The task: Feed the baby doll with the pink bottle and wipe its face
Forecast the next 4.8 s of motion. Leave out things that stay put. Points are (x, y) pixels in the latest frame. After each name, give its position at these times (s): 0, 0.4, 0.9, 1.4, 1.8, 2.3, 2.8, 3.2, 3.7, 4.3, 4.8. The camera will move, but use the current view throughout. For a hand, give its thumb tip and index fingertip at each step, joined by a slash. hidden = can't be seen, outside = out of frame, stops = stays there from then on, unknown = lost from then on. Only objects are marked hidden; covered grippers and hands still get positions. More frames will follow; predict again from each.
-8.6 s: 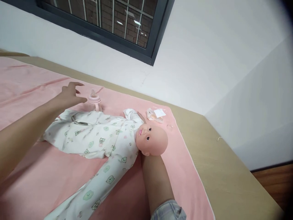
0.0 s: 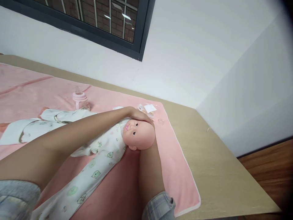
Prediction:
baby doll in white printed pajamas: (96, 145) (99, 147) (87, 138) stops
white folded wipe: (150, 108) (150, 108) (150, 108) (150, 108) (152, 105) (124, 109) (119, 109) (120, 112) (115, 118) (129, 123) (133, 129)
left hand: (154, 123)/(150, 125) (155, 129)/(152, 134) (156, 123)/(149, 128) (140, 106)/(135, 115) (128, 109)/(128, 110) (124, 110)/(128, 97) (117, 105)/(124, 93) (120, 103)/(126, 102) (114, 129)/(125, 123) (129, 129)/(130, 129) (132, 133)/(134, 132)

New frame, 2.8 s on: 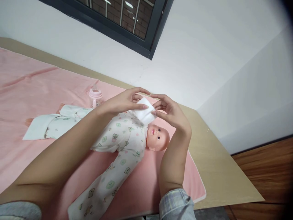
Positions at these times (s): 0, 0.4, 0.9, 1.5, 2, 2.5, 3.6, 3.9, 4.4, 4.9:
white folded wipe: (146, 110) (149, 114) (145, 119) (150, 123) (153, 129) (152, 129) (149, 125) (150, 124) (151, 124) (153, 129)
left hand: (149, 107)/(150, 95) (152, 106)/(153, 105) (147, 130)/(154, 124) (152, 129)/(151, 128) (154, 133)/(154, 132) (151, 132)/(155, 132) (149, 128)/(153, 129) (149, 127)/(154, 128) (150, 125)/(155, 126) (150, 131)/(157, 132)
right hand: (154, 112)/(150, 96) (156, 112)/(151, 101) (152, 123)/(147, 113) (166, 116)/(163, 107) (157, 119)/(155, 114) (157, 118)/(155, 115) stops

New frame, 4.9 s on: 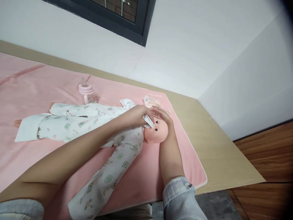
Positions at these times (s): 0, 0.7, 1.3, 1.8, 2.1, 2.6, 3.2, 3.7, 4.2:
white folded wipe: (148, 121) (148, 119) (145, 122) (144, 119) (144, 117) (146, 116) (148, 121) (147, 119) (144, 110)
left hand: (146, 123)/(154, 124) (148, 121)/(153, 122) (143, 125)/(150, 126) (144, 122)/(149, 124) (143, 119)/(149, 120) (145, 117)/(151, 119) (145, 121)/(153, 123) (147, 119)/(153, 122) (145, 109)/(147, 104)
right hand: (154, 108)/(153, 106) (155, 108)/(153, 106) (153, 108)/(153, 106) (153, 109)/(153, 106) (154, 107)/(153, 105) (155, 107)/(154, 107) (154, 108)/(153, 106) (154, 107)/(153, 106) (163, 101)/(160, 99)

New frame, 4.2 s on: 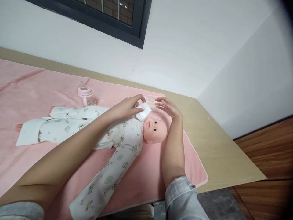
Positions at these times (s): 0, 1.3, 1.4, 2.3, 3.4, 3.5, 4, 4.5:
pink baby bottle: (86, 95) (86, 95) (86, 95) (86, 95) (88, 88) (91, 85) (133, 95) (134, 94)
white folded wipe: (143, 111) (150, 104) (157, 103) (154, 103) (154, 102) (154, 102) (154, 102) hidden
clear bottle cap: hidden hidden hidden hidden (168, 111) (172, 107) (159, 79) (141, 82)
left hand: (143, 110)/(145, 105) (135, 94)/(135, 93) (127, 87)/(127, 87) (94, 75)/(88, 71) (96, 91)/(90, 83) (99, 87)/(93, 79) (134, 101)/(134, 82) (138, 102)/(135, 79)
right hand: (162, 101)/(158, 100) (155, 101)/(157, 100) (161, 100)/(161, 100) (159, 104)/(161, 98) (164, 110)/(171, 108) (167, 106)/(174, 105) (155, 83)/(165, 67) (132, 94)/(143, 70)

